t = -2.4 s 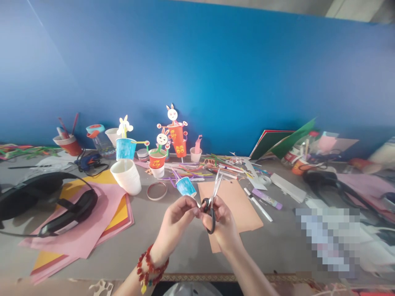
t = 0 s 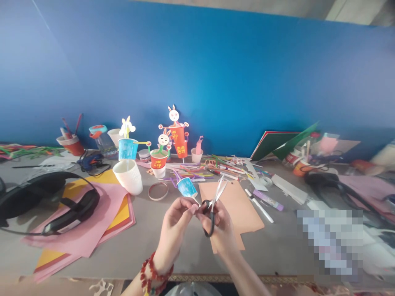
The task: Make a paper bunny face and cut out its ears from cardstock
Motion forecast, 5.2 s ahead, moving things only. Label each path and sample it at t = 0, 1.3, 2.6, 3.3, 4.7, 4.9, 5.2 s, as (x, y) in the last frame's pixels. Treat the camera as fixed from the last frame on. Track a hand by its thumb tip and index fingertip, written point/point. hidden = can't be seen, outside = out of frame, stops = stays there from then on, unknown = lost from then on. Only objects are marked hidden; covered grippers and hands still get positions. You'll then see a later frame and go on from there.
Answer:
black-handled scissors: (211, 209) (205, 222) (225, 220) (233, 222) (237, 202) (236, 202) (232, 204)
small pink paper cutout: (196, 209) (196, 205) (195, 207) (192, 216) hidden hidden hidden
left hand: (197, 206)/(195, 212) (197, 203)/(192, 210) (193, 205)/(192, 210) (190, 215)/(192, 221) unknown
right hand: (197, 215)/(204, 213) (198, 236)/(207, 240) (219, 225)/(229, 232) (224, 225)/(239, 233) (238, 205)/(242, 207) (236, 205)/(241, 206) (229, 208)/(238, 210)

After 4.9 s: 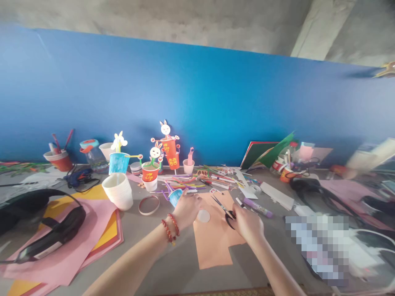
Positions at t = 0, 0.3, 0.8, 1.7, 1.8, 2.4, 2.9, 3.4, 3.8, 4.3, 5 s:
black-handled scissors: (225, 211) (222, 213) (213, 215) (209, 208) stops
thin tape roll: (149, 205) (149, 205) (149, 205) (151, 209) (159, 209) (183, 211) (188, 213) (184, 213) (177, 220) (161, 219) (142, 218)
purple and white glue stick: (257, 207) (257, 207) (257, 207) (257, 207) (257, 207) (257, 207) (257, 207) (257, 207) (257, 207) (253, 200) (217, 219)
purple glue cap: (269, 214) (269, 214) (269, 214) (269, 214) (269, 214) (269, 214) (269, 214) (269, 214) (269, 214) (241, 217) (205, 221)
left hand: (205, 207)/(204, 202) (198, 210)/(200, 208) (187, 214)/(195, 214) (139, 215)/(141, 219) (143, 221)/(144, 226) (172, 229)/(175, 233) (186, 232)/(191, 240) (188, 230)/(194, 236) (180, 240)/(186, 240) (155, 222)/(159, 223) (203, 229)/(207, 235)
right hand: (228, 215)/(233, 216) (222, 219)/(231, 221) (220, 227)/(224, 225) (192, 224)/(191, 225) (185, 224)/(182, 217) (192, 220)/(193, 223) (198, 220)/(197, 226) (197, 223)/(194, 223) (210, 220)/(209, 225) (255, 203)/(251, 199) (219, 206)/(219, 209)

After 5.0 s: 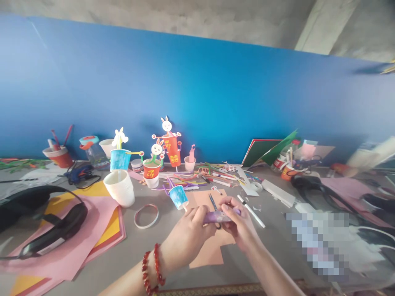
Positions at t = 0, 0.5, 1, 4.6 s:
purple and white glue stick: (221, 216) (222, 210) (235, 203) (237, 215)
purple glue cap: (208, 218) (212, 224) (194, 241) hidden
left hand: (206, 226)/(210, 231) (211, 243)/(209, 255) (179, 256)/(179, 264) unknown
right hand: (222, 204)/(222, 206) (209, 214)/(216, 220) (238, 194)/(242, 209) (227, 208)/(228, 212)

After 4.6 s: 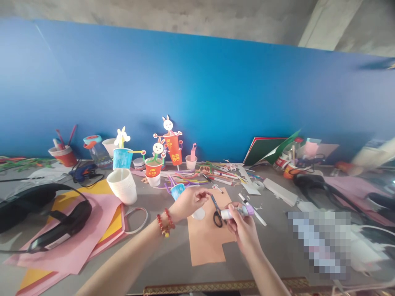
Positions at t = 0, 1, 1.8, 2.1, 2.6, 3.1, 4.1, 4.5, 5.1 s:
small pink paper cutout: hidden (204, 215) (202, 217) (204, 220) (205, 219) (205, 217) (211, 222) (209, 221) (204, 224)
purple and white glue stick: (237, 212) (223, 219) (222, 230) (225, 230) (225, 231) (227, 229) (232, 230) stops
right hand: (227, 206)/(229, 210) (208, 216)/(211, 201) (207, 222)/(209, 219) (208, 224)/(210, 221) (210, 225)/(212, 222) (211, 222)/(213, 220) (215, 225)/(219, 222) (216, 225)/(219, 222) (214, 224)/(215, 222)

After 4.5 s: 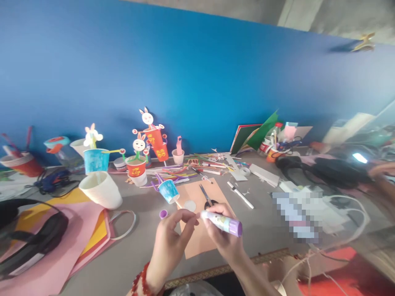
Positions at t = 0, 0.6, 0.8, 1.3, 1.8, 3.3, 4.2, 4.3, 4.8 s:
small pink paper cutout: (198, 216) (193, 219) (193, 221) (194, 221) (193, 220) (199, 221) (198, 229) (198, 230) (197, 235)
purple and white glue stick: (222, 223) (221, 221) (216, 226) (215, 219) (219, 224) (221, 224) (228, 218) (222, 222) (215, 222)
left hand: (193, 217)/(196, 224) (187, 222)/(191, 230) (188, 224)/(192, 230) (190, 223)/(193, 230) (189, 222)/(191, 229) (193, 224)/(196, 228) (191, 231)/(197, 235) (189, 234)/(199, 236) (190, 237)/(196, 241)
right hand: (205, 219)/(207, 216) (203, 218)/(204, 216) (198, 222)/(201, 220) (200, 219)/(202, 218) (200, 219)/(202, 218) (204, 222)/(206, 219) (214, 214)/(213, 203) (210, 219)/(209, 207) (198, 231)/(200, 209)

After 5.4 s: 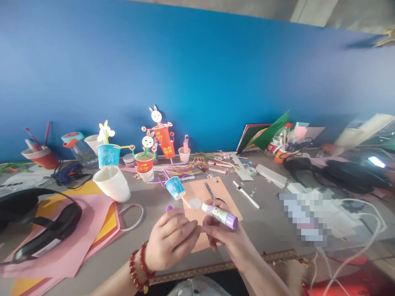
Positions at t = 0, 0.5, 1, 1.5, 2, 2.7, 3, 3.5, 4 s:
small pink paper cutout: (202, 229) (201, 208) hidden hidden hidden hidden hidden hidden hidden
purple and white glue stick: (220, 215) (217, 203) (201, 194) (203, 196) (206, 203) (203, 205) (203, 204) (205, 203) (221, 202)
blue cup puppet with purple straws: (175, 187) (175, 187) (177, 187) (181, 187) (182, 187) stops
white paper circle: (195, 203) (195, 203) (194, 205) (194, 206) (199, 210) hidden hidden hidden (202, 211)
left hand: (195, 228)/(201, 236) (186, 218)/(193, 213) (194, 229)/(194, 212) (197, 229)/(196, 213) (198, 234)/(201, 222) unknown
right hand: (204, 226)/(206, 206) (202, 209)/(204, 194) (198, 199)/(193, 188) (197, 200)/(196, 189) (201, 207)/(199, 195) (201, 208)/(197, 197) (202, 208)/(196, 197) (205, 207)/(199, 192) (214, 201)/(213, 191)

